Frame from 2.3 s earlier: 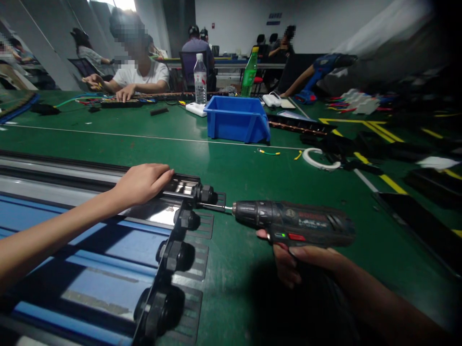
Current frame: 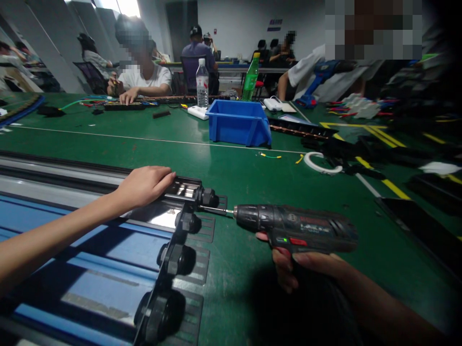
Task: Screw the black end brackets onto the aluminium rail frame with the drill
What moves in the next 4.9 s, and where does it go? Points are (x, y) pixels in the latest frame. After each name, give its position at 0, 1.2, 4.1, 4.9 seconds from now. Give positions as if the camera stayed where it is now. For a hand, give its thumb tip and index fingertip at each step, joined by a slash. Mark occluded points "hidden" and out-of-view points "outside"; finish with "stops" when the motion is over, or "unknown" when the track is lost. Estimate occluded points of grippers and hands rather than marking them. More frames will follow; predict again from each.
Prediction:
left hand: (176, 176)/(165, 184) (176, 175)/(165, 185) (176, 197)/(170, 195) (176, 198)/(169, 196)

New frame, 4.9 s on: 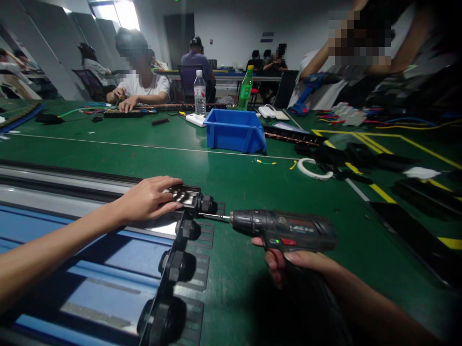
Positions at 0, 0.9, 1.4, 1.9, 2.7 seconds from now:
black cordless drill: (287, 232) (343, 265) (340, 276) stops
right hand: (286, 251)/(259, 237) (345, 283)/(317, 281) (361, 333)/(348, 325) outside (455, 266)/outside

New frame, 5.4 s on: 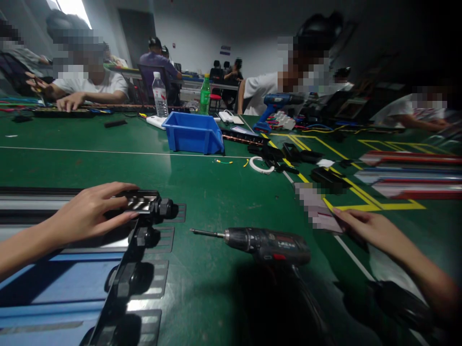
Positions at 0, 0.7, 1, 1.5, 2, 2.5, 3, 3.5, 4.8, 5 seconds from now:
right hand: (334, 211)/(339, 225) (326, 196)/(323, 186) (323, 198)/(317, 187) (322, 200)/(325, 183) (329, 197)/(324, 189) stops

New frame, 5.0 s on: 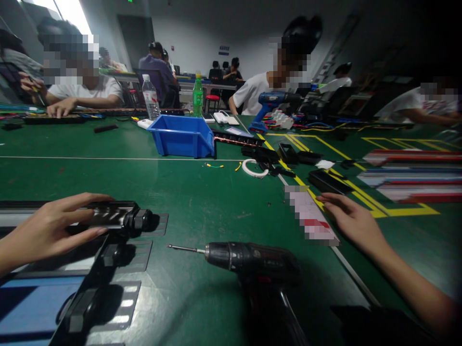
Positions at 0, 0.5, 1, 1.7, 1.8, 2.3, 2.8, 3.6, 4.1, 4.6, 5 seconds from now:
black cordless drill: (259, 264) (259, 264) (259, 264) (259, 264) (259, 264) (259, 264) (259, 264) (259, 264) (259, 264) (259, 264) (254, 248)
left hand: (98, 227)/(104, 223) (98, 227)/(107, 221) (97, 227)/(106, 222) (97, 227)/(103, 223) (97, 226)/(105, 221) (99, 228)/(106, 223) (100, 225)/(107, 220) (98, 227)/(109, 220) (99, 228)/(108, 221) (102, 230)/(98, 225) (98, 230)/(88, 228)

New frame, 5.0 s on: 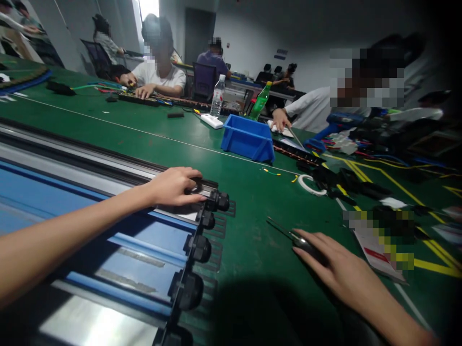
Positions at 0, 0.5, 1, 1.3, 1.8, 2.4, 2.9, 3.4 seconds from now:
black cordless drill: (318, 256) (324, 254) (332, 251) stops
left hand: (203, 198)/(187, 194) (193, 178)/(188, 173) (193, 180)/(185, 178) (190, 177)/(182, 177) (188, 175)/(179, 176) stops
right hand: (300, 250)/(294, 230) (223, 206)/(231, 207) (223, 206)/(227, 205) (222, 206)/(223, 203) stops

